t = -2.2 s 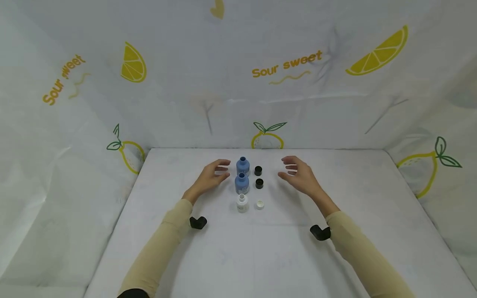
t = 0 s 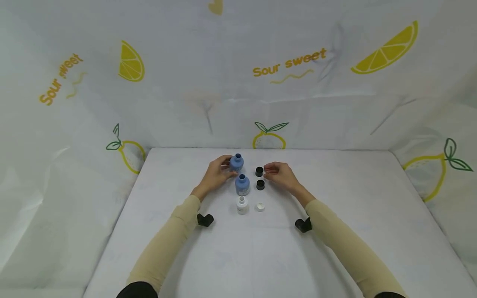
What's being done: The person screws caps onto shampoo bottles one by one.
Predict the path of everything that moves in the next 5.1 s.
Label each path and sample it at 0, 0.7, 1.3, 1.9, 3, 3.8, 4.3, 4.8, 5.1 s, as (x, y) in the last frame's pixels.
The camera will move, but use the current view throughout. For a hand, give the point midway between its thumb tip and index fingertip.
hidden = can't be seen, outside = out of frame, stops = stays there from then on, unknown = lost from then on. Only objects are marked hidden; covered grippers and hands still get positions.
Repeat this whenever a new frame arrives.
black bottle cap: (259, 171) (258, 170) (261, 160) (249, 159) (244, 158) stops
right hand: (270, 172) (265, 172) (266, 162) (254, 161) (248, 158) stops

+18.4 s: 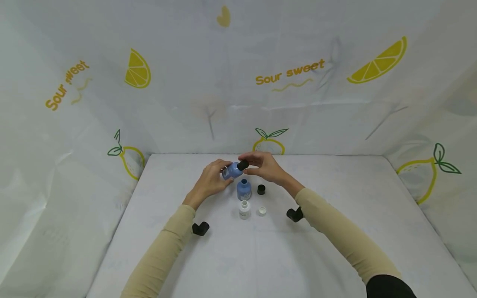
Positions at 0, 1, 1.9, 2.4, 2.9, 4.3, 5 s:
blue shampoo bottle: (233, 171) (238, 168) (243, 171) stops
blue shampoo bottle: (244, 190) (244, 190) (244, 190) (244, 190) (244, 190) (243, 188) (235, 184)
left hand: (238, 172) (242, 170) (246, 173) (238, 179) (244, 193) (246, 193) (238, 190)
right hand: (247, 166) (257, 160) (283, 162) (279, 166) (278, 175) (276, 187) (268, 191)

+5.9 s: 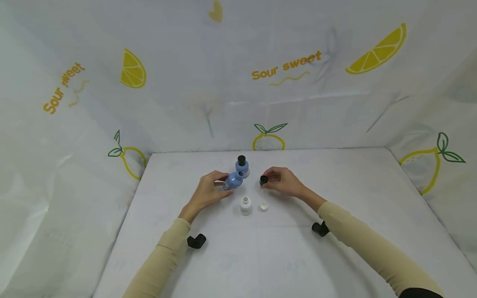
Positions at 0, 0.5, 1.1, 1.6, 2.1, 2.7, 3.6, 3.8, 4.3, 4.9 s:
black bottle cap: (264, 180) (256, 174) stops
right hand: (269, 183) (261, 177) (259, 177) stops

